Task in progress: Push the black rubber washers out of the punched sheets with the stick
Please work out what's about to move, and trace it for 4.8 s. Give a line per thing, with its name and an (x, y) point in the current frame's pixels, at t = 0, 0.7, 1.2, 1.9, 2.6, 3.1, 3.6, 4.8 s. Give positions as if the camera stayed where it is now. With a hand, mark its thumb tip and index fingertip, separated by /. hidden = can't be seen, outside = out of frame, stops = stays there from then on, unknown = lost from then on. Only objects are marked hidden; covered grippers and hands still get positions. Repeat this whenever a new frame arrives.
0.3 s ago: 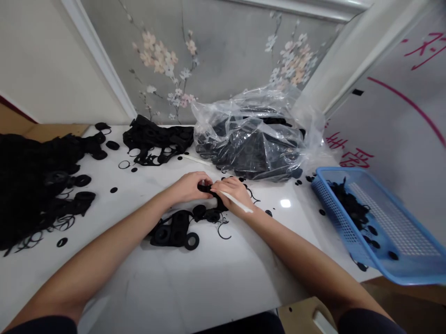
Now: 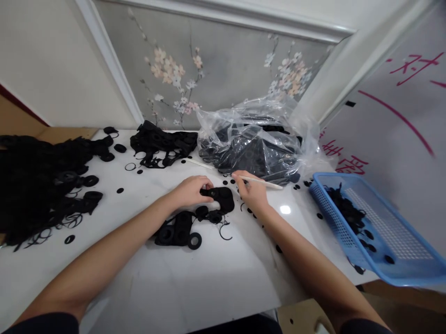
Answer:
white stick: (259, 182) (251, 183) (244, 179) (265, 177) (256, 176) (256, 177) (255, 177) (254, 190)
black punched rubber sheet: (202, 211) (200, 207) (201, 207) (201, 200) (201, 209) stops
left hand: (213, 201)/(213, 191) (212, 194)/(213, 200) (211, 194)/(212, 195) (210, 171)/(209, 170) (221, 194)/(226, 190) (220, 195)/(225, 191) stops
right hand: (236, 175)/(231, 177) (224, 195)/(222, 198) (222, 195)/(221, 200) (235, 183)/(231, 188) (230, 187)/(227, 189) (230, 186)/(227, 192) (229, 187)/(227, 193) (233, 183)/(226, 185)

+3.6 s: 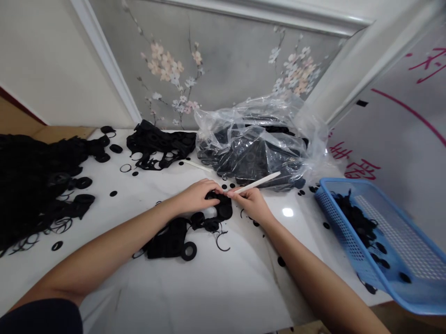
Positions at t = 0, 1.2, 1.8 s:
white stick: (256, 183) (255, 197) (256, 189)
left hand: (220, 201)/(223, 196) (219, 204)/(222, 194) (221, 214)/(221, 204)
right hand: (228, 193)/(226, 198) (232, 189)/(225, 190) (229, 202)/(226, 205)

